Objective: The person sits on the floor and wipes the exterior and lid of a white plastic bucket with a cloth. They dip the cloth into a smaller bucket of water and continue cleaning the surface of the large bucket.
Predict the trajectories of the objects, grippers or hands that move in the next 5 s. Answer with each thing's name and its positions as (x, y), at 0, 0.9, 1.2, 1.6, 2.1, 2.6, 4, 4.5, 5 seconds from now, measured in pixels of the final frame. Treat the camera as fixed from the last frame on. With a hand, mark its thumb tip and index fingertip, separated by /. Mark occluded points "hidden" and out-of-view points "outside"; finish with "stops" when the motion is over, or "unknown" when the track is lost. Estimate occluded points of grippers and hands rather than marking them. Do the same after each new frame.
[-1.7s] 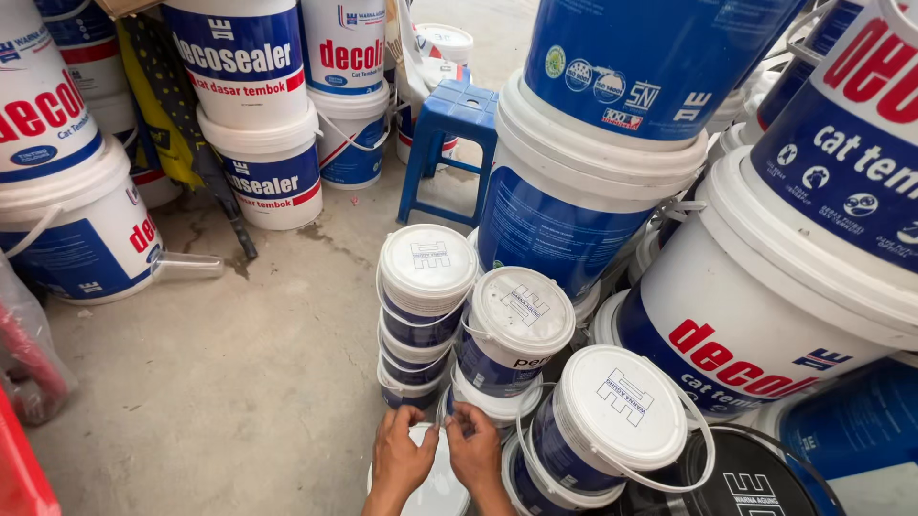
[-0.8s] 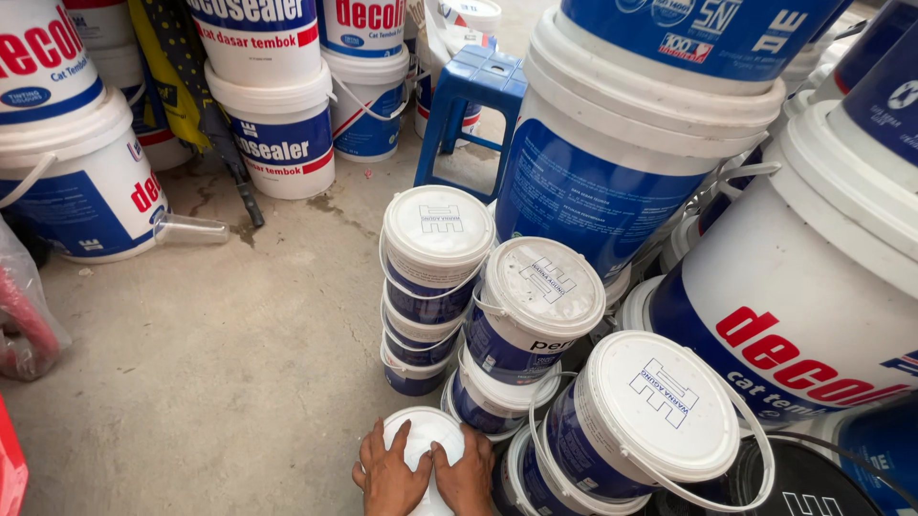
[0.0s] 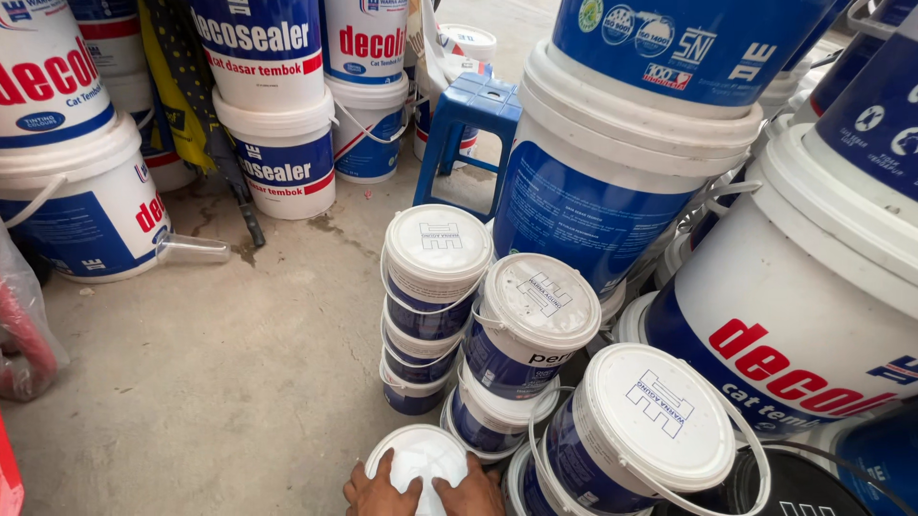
small white lidded bucket: (420, 473) (417, 479) (418, 491) (407, 507) (372, 488) outside hidden hidden hidden
left hand: (420, 478)/(389, 452) (407, 459)/(392, 495) (405, 464)/(392, 492) (395, 463)/(375, 496) (349, 461)/(320, 488) unknown
right hand: (437, 479)/(472, 454) (433, 440)/(443, 457) (437, 462)/(456, 489) (428, 463)/(452, 493) (396, 447)/(428, 477) (15, 232)/(157, 275) unknown

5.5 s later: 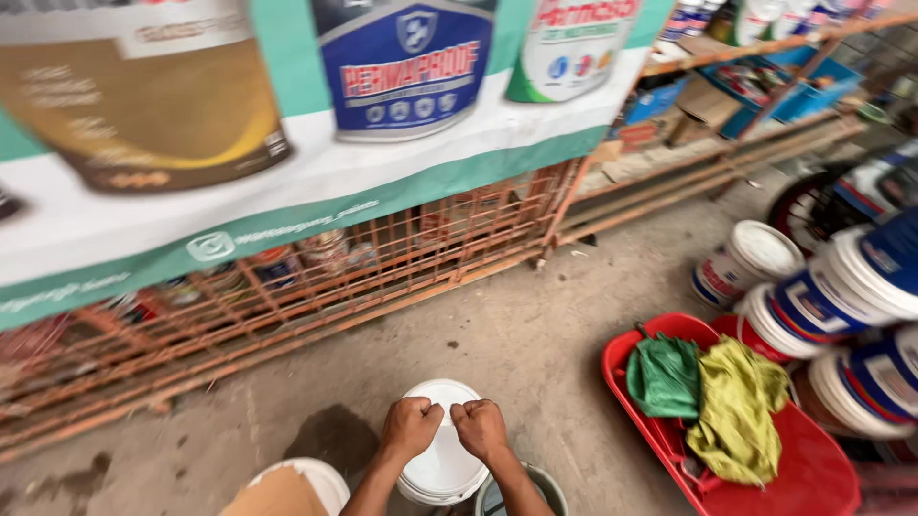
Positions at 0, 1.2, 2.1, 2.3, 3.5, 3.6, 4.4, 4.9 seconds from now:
small white lidded bucket: (443, 439) (471, 393) (449, 420) (444, 422) (449, 428) stops
beige wiping cloth: (440, 477) (440, 477) (440, 477) (440, 477) (460, 485) (463, 489) (470, 491) (456, 496)
left hand: (435, 410)/(415, 422) (486, 375)/(469, 364) (456, 416)/(437, 409) (452, 417)/(432, 413) (442, 479)/(448, 478) (440, 490)/(453, 490) (442, 513)/(463, 480) (447, 497)/(461, 487)
right hand: (458, 409)/(474, 428) (496, 394)/(495, 412) (464, 428)/(456, 451) (458, 430)/(448, 450) (462, 479)/(473, 474) (468, 488)/(475, 481) (468, 491)/(475, 484) (456, 493)/(463, 490)

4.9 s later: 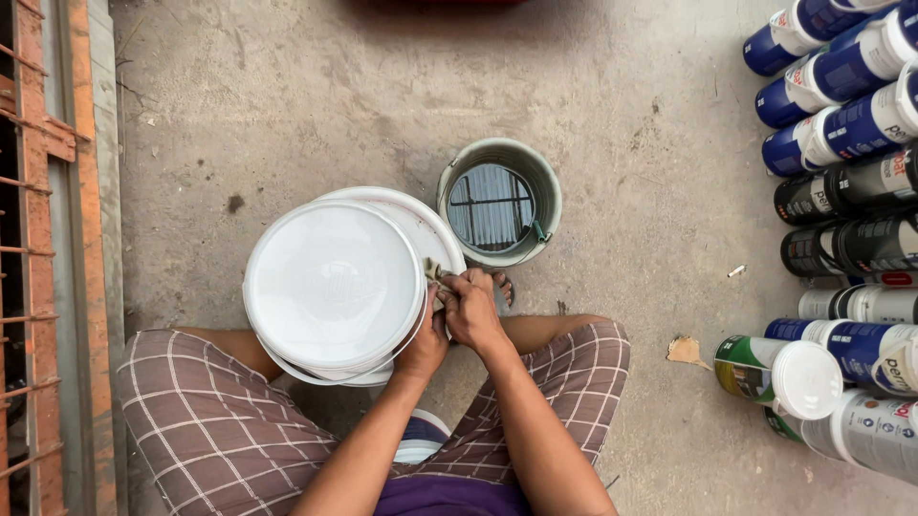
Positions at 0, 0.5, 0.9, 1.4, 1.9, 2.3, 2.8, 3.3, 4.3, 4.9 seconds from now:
small white lidded bucket: (334, 288) (334, 288) (334, 288) (334, 288) (334, 288) (334, 288) (331, 291) (324, 293) stops
beige wiping cloth: (439, 287) (454, 286) (517, 266) (505, 240) (423, 187) (398, 233) (360, 276) (356, 239) (350, 207) (345, 227)
left hand: (440, 308)/(436, 283) (456, 305)/(456, 291) (516, 306)/(525, 288) (500, 291)/(505, 272) (366, 264)/(357, 226) (329, 307)/(346, 261) (245, 273)/(260, 247) (255, 273)/(266, 246) (235, 280)/(242, 238) (251, 296)/(262, 229)
right hand: (442, 294)/(442, 281) (477, 268)/(469, 290) (549, 255)/(531, 264) (527, 260)/(513, 232) (380, 226)/(411, 162) (345, 293)/(362, 227) (286, 350)/(294, 344) (325, 253)/(294, 219) (316, 236)/(303, 184) (298, 276)/(286, 247)

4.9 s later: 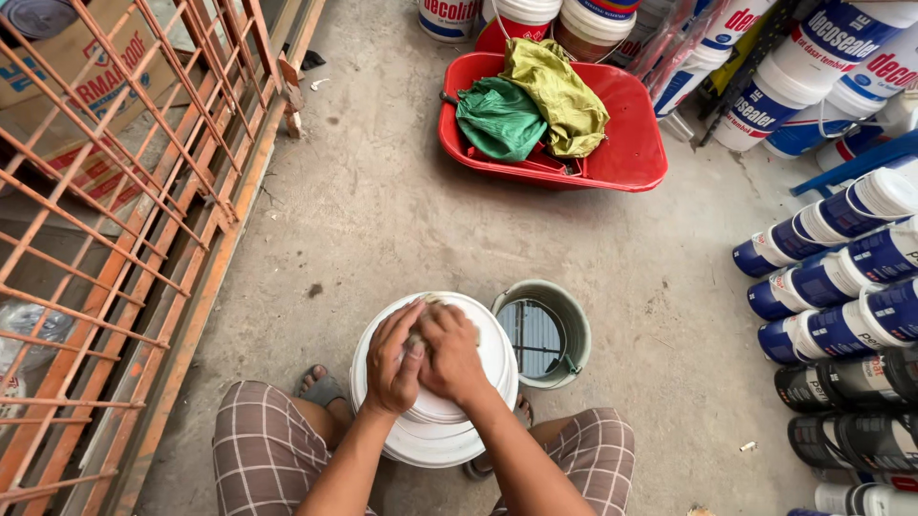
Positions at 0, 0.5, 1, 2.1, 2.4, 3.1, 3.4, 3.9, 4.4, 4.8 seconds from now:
beige wiping cloth: (426, 327) (426, 342) (478, 322) (464, 360) (439, 343) (484, 365) (475, 356) (484, 349) (514, 314) (492, 352)
left hand: (417, 346)/(426, 305) (438, 355)/(439, 305) (448, 357)/(441, 312) (445, 358)/(441, 313) (440, 359)/(441, 309) (455, 355)/(444, 314) (458, 359)/(445, 315) (440, 351)/(423, 320) (445, 319)/(437, 298) (432, 304)/(426, 309)
right hand: (419, 348)/(414, 325) (425, 348)/(423, 327) (465, 343)/(465, 327) (459, 383)/(453, 364) (429, 353)/(427, 339) (469, 385)/(483, 360) (467, 373)/(475, 350) (482, 366)/(492, 341) (509, 326)/(520, 312) (484, 365)/(512, 342)

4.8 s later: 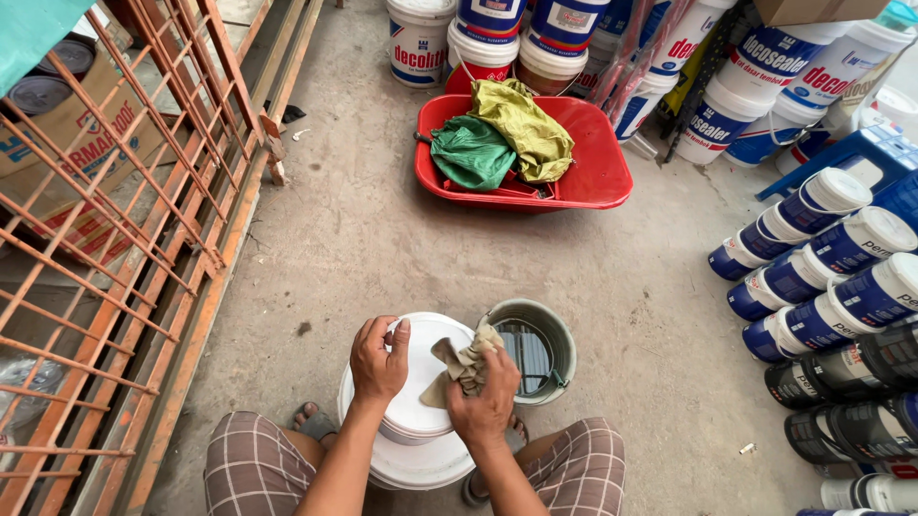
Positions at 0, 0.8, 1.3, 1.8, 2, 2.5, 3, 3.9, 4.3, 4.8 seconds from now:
small white lidded bucket: (423, 376) (425, 373) (424, 375) (415, 380) (416, 382) (422, 384) (420, 389) (411, 396) (409, 389) (421, 387)
beige wiping cloth: (465, 363) (485, 350) (467, 346) (449, 335) (405, 330) (481, 343) (449, 361) (361, 354) (406, 353) (461, 351)
left hand: (403, 322)/(400, 327) (391, 326)/(387, 356) (397, 327)/(393, 355) (392, 320)/(398, 346) (391, 321)/(399, 346) (379, 344)/(386, 373) (374, 347)/(377, 375) (353, 382)/(323, 338) (340, 378)/(326, 342) (393, 342)/(404, 345)
right hand: (459, 377)/(482, 351) (487, 356)/(495, 341) (468, 351)/(481, 330) (449, 351)/(460, 315) (401, 331)/(402, 315) (482, 352)/(494, 331) (458, 365)/(457, 333) (379, 352)/(353, 344) (347, 376)/(359, 377) (473, 351)/(469, 323)

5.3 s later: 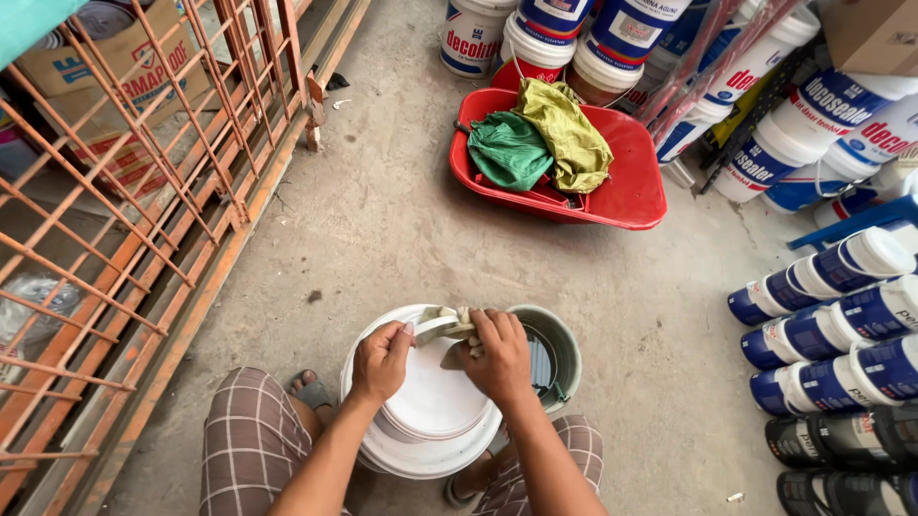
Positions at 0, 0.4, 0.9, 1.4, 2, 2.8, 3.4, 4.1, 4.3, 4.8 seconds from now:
small white lidded bucket: (435, 381) (428, 384) (427, 379) (429, 370) (433, 378) (424, 393) (419, 386) (406, 390) (404, 382) (397, 387)
beige wiping cloth: (459, 331) (420, 337) (410, 340) (481, 359) (395, 371) (387, 393) (379, 398) (378, 402) (384, 404) (385, 399)
left hand: (407, 327)/(413, 345) (401, 336)/(405, 358) (396, 333)/(400, 360) (399, 318)/(397, 298) (383, 348)/(410, 316) (389, 368)/(402, 343) (352, 388)/(395, 354) (330, 400)/(368, 358) (325, 408)/(367, 363) (336, 409)/(374, 369)
right hand: (470, 337)/(471, 312) (437, 338)/(436, 322) (422, 339)/(412, 325) (496, 359)/(510, 339) (391, 371)/(390, 348) (382, 416)/(381, 405) (383, 416)/(376, 390) (381, 453)/(360, 396) (369, 433)/(383, 418) (371, 408)/(378, 413)

